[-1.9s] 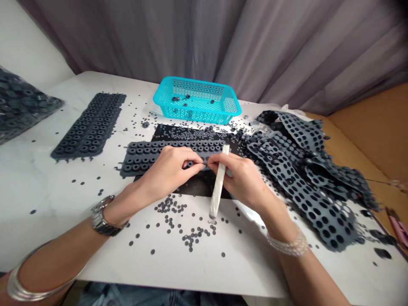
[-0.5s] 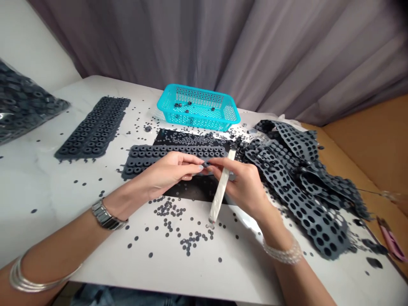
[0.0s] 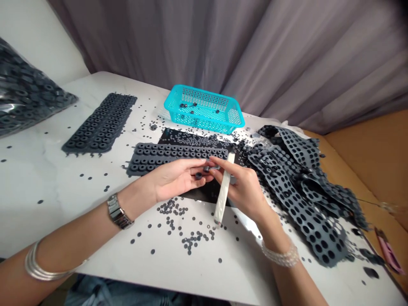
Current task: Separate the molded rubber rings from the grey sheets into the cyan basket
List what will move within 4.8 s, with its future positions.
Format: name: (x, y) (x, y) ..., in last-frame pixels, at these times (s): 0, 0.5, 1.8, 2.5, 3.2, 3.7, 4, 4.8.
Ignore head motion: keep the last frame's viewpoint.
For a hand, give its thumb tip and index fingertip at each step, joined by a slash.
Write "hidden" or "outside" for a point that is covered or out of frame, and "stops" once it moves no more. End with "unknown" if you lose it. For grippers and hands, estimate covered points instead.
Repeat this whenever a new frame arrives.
white-handled craft knife: (224, 190) (215, 192) (224, 189) (222, 190) (222, 193) (223, 193) (221, 192) (254, 172)
left hand: (206, 161)/(214, 161) (199, 155)/(213, 160) (208, 168)/(208, 160) (210, 167)/(208, 163) (211, 167)/(208, 162) (208, 167)/(209, 160) (211, 168)/(210, 161) (222, 88)/(221, 82)
right hand: (213, 171)/(208, 160) (205, 176)/(202, 175) (214, 171)/(210, 169) (216, 172)/(212, 172) (215, 173)/(210, 174) (216, 171)/(211, 173) (216, 173)/(210, 173) (251, 150)/(244, 161)

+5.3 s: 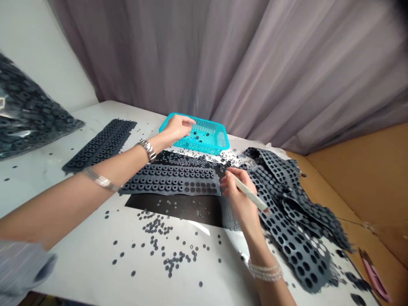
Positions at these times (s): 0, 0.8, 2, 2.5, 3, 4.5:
white-handled craft knife: (247, 192) (216, 188) (211, 183) (229, 184) (217, 183) (210, 183)
left hand: (193, 133)/(197, 125) (181, 187)/(184, 186) (181, 184)/(182, 188) (179, 173)/(184, 165) (175, 170)/(180, 173) (179, 182)/(182, 182)
right hand: (229, 172)/(226, 170) (193, 182)/(191, 192) (191, 183)/(190, 194) (203, 176)/(202, 182) (193, 177)/(192, 185) (188, 178)/(187, 188)

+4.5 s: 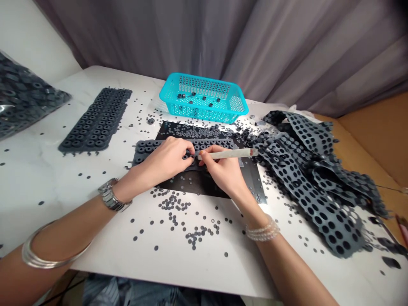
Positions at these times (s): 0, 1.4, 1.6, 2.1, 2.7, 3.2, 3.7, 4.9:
white-handled craft knife: (229, 154) (231, 156) (234, 155) (256, 180) (257, 191) (254, 195) (249, 195) (249, 195)
left hand: (191, 156)/(194, 156) (196, 159)/(197, 162) (185, 128)/(181, 130) (207, 157)/(210, 153) (206, 156)/(218, 151) (208, 158)/(219, 153) (209, 158)/(217, 151) (207, 157)/(215, 150)
right hand: (202, 151)/(201, 161) (206, 158)/(206, 169) (207, 156)/(207, 166) (219, 154)/(211, 154) (215, 159)/(208, 159) (215, 162)/(210, 167) stops

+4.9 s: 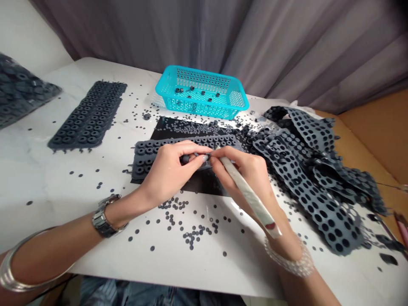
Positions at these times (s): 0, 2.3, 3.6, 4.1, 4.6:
white-handled craft knife: (249, 194) (275, 159) (236, 159) (236, 156) (244, 190)
small dark rubber ring: hidden hidden hidden (185, 144) (199, 156)
left hand: (206, 155)/(214, 147) (209, 37)/(201, 53) (188, 162)/(191, 162) (188, 147)/(188, 144) (197, 160)/(202, 152)
right hand: (214, 159)/(210, 164) (260, 138)/(260, 136) (200, 157)/(202, 167) (203, 153)/(204, 164) (209, 157)/(202, 158)

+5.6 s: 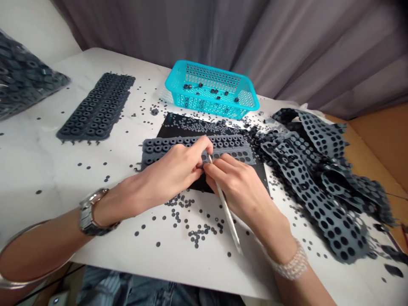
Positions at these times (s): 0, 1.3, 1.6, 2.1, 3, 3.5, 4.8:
white-handled craft knife: (226, 207) (235, 204) (232, 206) (230, 210) (275, 165) (249, 165) (213, 174)
left hand: (198, 166)/(212, 156) (200, 167)/(208, 154) (199, 168)/(209, 154) (198, 168)/(211, 156) (183, 120)/(178, 124) (195, 157)/(199, 152) (192, 157)/(195, 157)
right hand: (209, 172)/(211, 182) (214, 171)/(208, 173) (213, 172)/(209, 178) (210, 174)/(210, 183) (234, 144)/(227, 147) (212, 151)/(207, 155) (203, 154)/(200, 158)

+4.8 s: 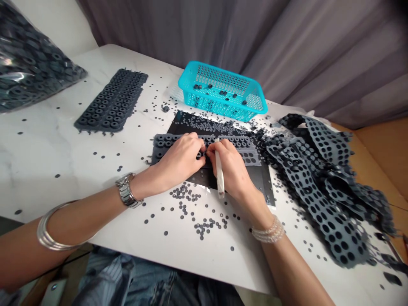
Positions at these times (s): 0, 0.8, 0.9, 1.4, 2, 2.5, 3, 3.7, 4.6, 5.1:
white-handled craft knife: (219, 172) (221, 174) (221, 174) (230, 169) (254, 157) (248, 157) (262, 158) (256, 189) (238, 198) (287, 178)
left hand: (201, 154)/(203, 154) (201, 154)/(203, 155) (201, 154)/(203, 154) (203, 155)/(204, 151) (204, 153)/(206, 150) (205, 154)/(206, 151) (209, 131)/(209, 128) (221, 155)/(222, 152) (214, 161)/(216, 172) (224, 163)/(227, 157)
right hand: (211, 152)/(207, 155) (211, 152)/(206, 155) (210, 152)/(206, 156) (212, 147)/(211, 151) (223, 147)/(218, 161) (218, 149)/(214, 161) (229, 143)/(221, 151) (231, 157)/(221, 156) (223, 167)/(220, 176) (272, 154)/(267, 159)

